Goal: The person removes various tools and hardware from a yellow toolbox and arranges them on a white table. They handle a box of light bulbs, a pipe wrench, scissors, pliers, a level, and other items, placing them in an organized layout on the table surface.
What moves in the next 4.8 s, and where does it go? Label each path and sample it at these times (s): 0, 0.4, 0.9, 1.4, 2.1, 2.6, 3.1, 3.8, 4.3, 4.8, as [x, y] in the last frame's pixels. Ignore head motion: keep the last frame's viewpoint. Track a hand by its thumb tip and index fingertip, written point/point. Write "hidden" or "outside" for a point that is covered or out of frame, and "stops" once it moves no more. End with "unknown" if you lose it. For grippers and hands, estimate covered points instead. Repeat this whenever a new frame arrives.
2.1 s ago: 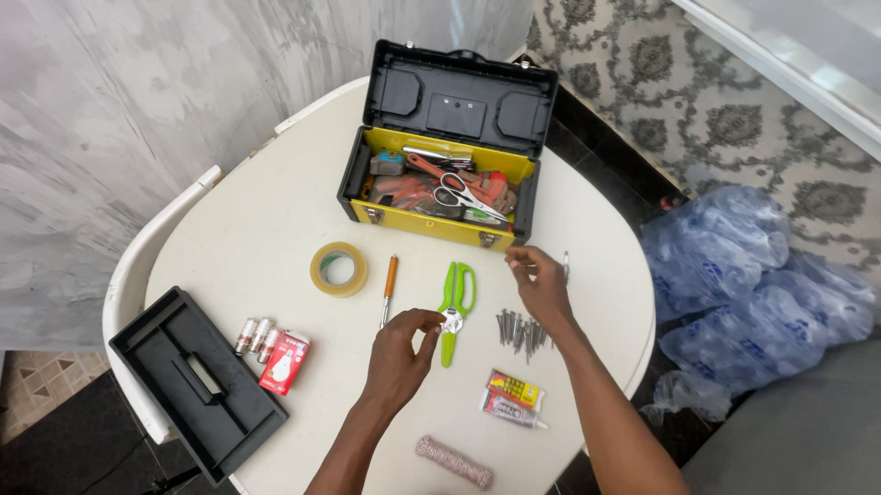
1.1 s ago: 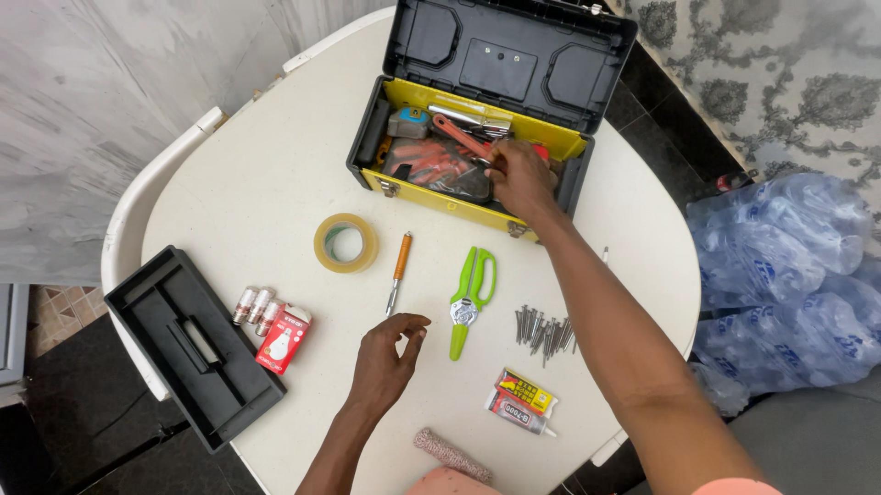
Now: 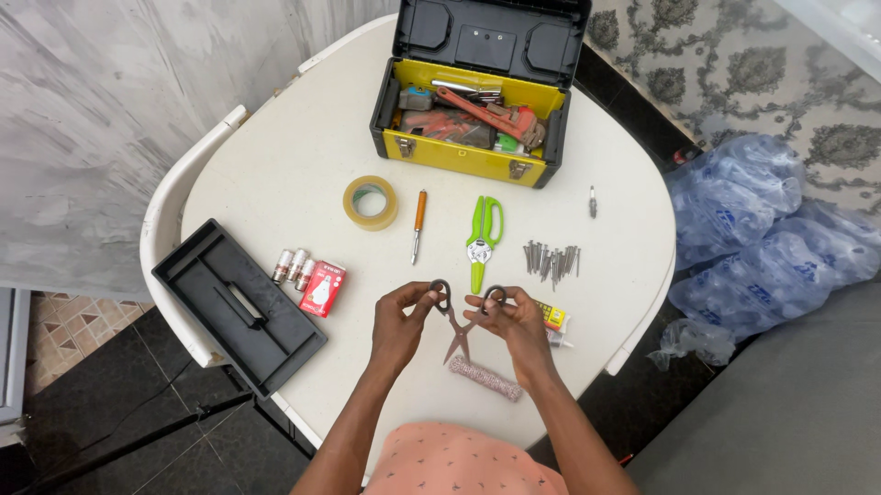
black-and-white handled scissors: [461, 327] [451, 335] [523, 251] [494, 225] [478, 224] [470, 220] [470, 219] [478, 224] stops
left hand: [436, 293]/[441, 290] [450, 303]/[456, 297] [459, 299]/[454, 282] [471, 261]/[474, 226] [461, 244]/[462, 217] [460, 240]/[461, 220] [457, 244]/[463, 212] [456, 252]/[461, 231] [420, 276]/[432, 276] [425, 323]/[433, 312]
right hand: [488, 298]/[490, 297] [466, 310]/[457, 309] [532, 231]/[531, 223] [503, 210]/[502, 202] [485, 206]/[490, 201] [477, 206]/[487, 200] [476, 206]/[492, 190] [490, 231]/[494, 222] [502, 268]/[494, 260] [483, 305]/[481, 289]

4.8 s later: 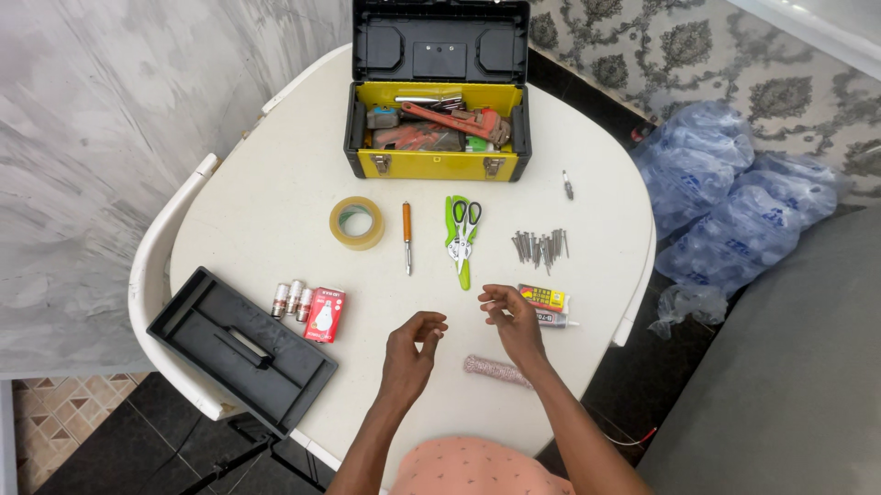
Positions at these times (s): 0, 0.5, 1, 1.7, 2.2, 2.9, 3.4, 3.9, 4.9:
worn orange pipe wrench: [460, 124] [460, 124] [466, 126] [451, 127] [465, 128] [462, 262] [442, 321] [437, 357] [417, 356]
left hand: [436, 331]/[443, 319] [446, 315]/[451, 306] [470, 234]/[471, 229] [462, 227]/[464, 221] [458, 229]/[459, 222] [449, 233]/[445, 225] [431, 298]/[426, 284] [368, 385]/[372, 379] [384, 414]/[383, 419]
right hand: [489, 305]/[484, 290] [500, 260]/[495, 244] [511, 122]/[509, 104] [488, 123]/[481, 109] [500, 114]/[502, 85] [500, 263]/[499, 236] [472, 352]/[474, 314] [461, 342]/[460, 308] [424, 320]/[421, 303]

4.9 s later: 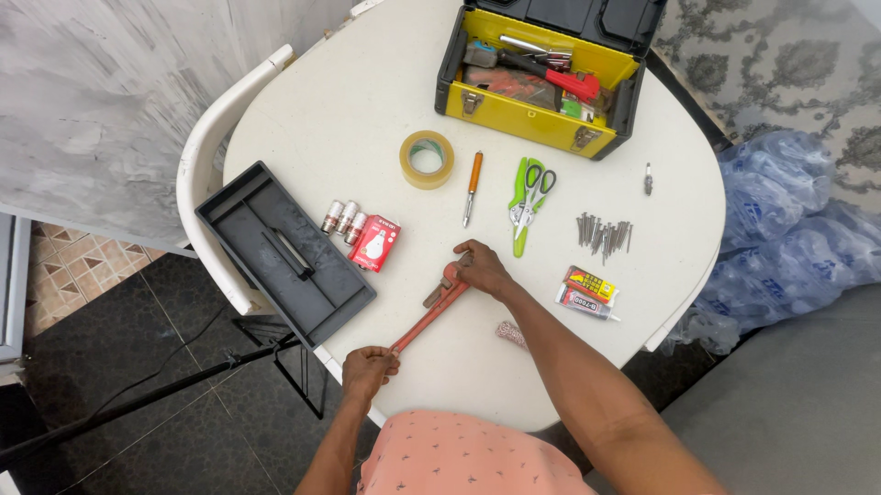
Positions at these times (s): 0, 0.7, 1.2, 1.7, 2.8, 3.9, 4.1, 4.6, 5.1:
worn orange pipe wrench: [435, 308] [435, 310] [438, 310] [439, 310] [454, 284] stops
left hand: [397, 353]/[393, 357] [398, 352]/[392, 359] [397, 356]/[392, 363] [400, 353]/[398, 352] [483, 298]/[489, 310] [549, 242]/[543, 241] [550, 213]/[547, 210] [552, 87]/[532, 63] [541, 92]/[525, 87]
right hand: [458, 274]/[457, 257] [459, 274]/[460, 262] [479, 258]/[472, 256] [515, 264]/[499, 261] [562, 283]/[547, 276] [620, 110]/[616, 96] [601, 107]/[600, 99] [601, 105]/[597, 96] [586, 85]/[585, 73]

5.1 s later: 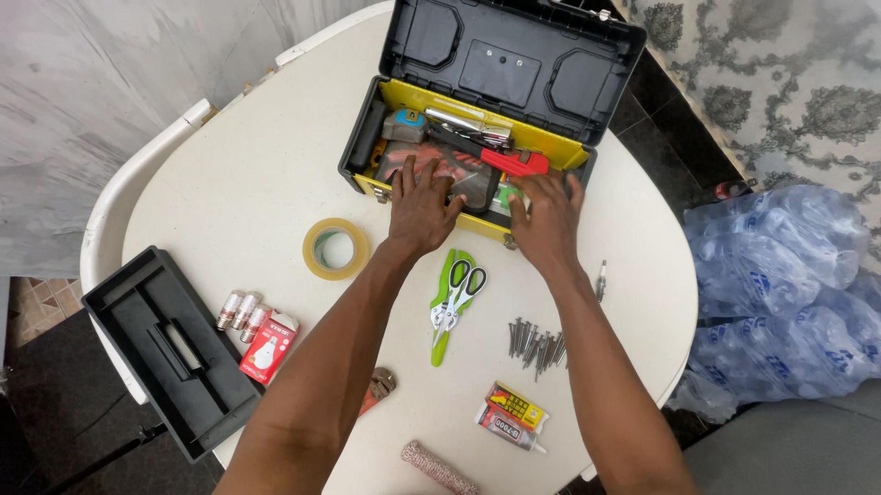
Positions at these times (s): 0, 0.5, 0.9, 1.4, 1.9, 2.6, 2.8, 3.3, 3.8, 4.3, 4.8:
red pipe wrench with black grip: [498, 159] [484, 155] [485, 171] [534, 154] [556, 205] [509, 238] [505, 237] [498, 248] [486, 312] [455, 398] [410, 473]
left hand: [463, 198]/[449, 182] [462, 198]/[448, 180] [462, 198]/[432, 153] [464, 200]/[426, 145] [473, 208]/[448, 163] [521, 266]/[519, 257] [505, 275]/[512, 256] [479, 309]/[485, 269] [443, 398]/[456, 346] outside/[414, 450] outside
right hand: [514, 199]/[516, 180] [484, 171]/[488, 148] [483, 186]/[483, 156] [534, 167]/[528, 145] [560, 212]/[549, 204] [507, 240]/[499, 244] [518, 237]/[509, 222] [550, 256]/[553, 238] [537, 285]/[513, 276] [497, 406]/[476, 386] outside/[432, 476]

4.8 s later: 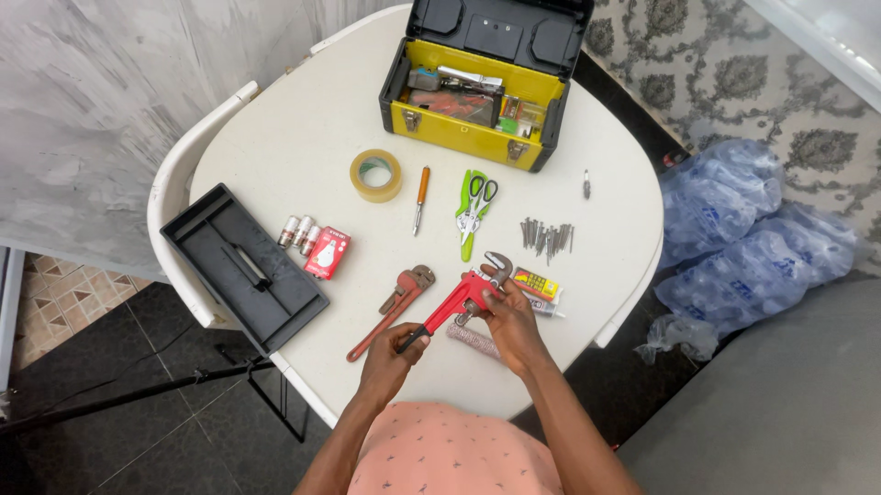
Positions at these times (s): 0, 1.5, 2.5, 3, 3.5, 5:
red pipe wrench with black grip: [457, 300] [414, 327] [409, 319] [408, 322] [411, 328] [384, 320]
left hand: [428, 337]/[430, 339] [388, 366]/[392, 363] [385, 360]/[389, 355] [384, 366]/[387, 359] [391, 371]/[391, 368] [356, 355]/[362, 352]
right hand: [483, 288]/[479, 267] [439, 337]/[444, 315] [426, 327]/[437, 309] [427, 329]/[433, 316] [428, 327]/[437, 311] [405, 327]/[416, 307]

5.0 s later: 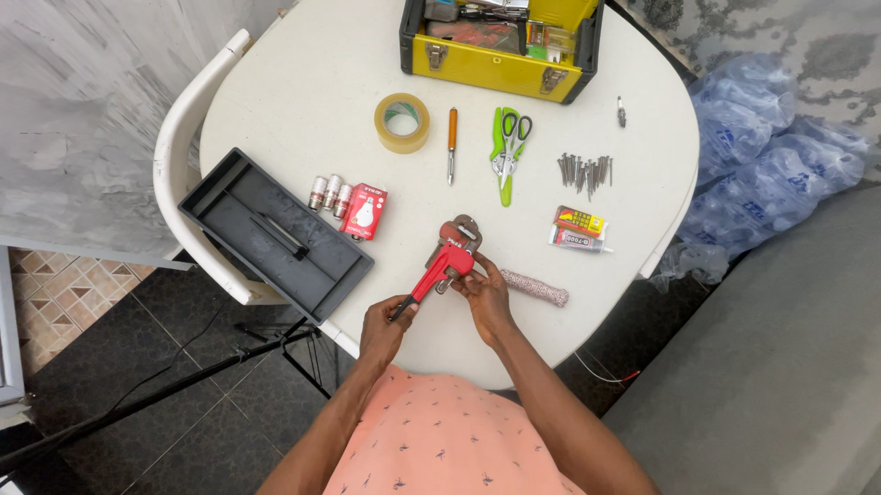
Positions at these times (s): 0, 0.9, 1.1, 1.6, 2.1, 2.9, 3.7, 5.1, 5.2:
red pipe wrench with black grip: [440, 268] [456, 269] [459, 265] [460, 264] [452, 259] [452, 250] [447, 251] [453, 253] [454, 253]
left hand: [418, 306]/[420, 303] [435, 303]/[434, 305] [439, 300]/[439, 301] [439, 300]/[438, 298] [433, 293]/[435, 295] [434, 286]/[434, 284] [430, 286]/[431, 284] [438, 290]/[431, 286] [438, 289]/[431, 285]
right hand: [464, 273]/[469, 253] [470, 275]/[476, 259] [468, 271]/[476, 258] [476, 268]/[484, 247] [479, 262]/[480, 244] [464, 250]/[470, 237] [466, 251]/[471, 236] [476, 255]/[477, 235] [474, 255]/[476, 239]

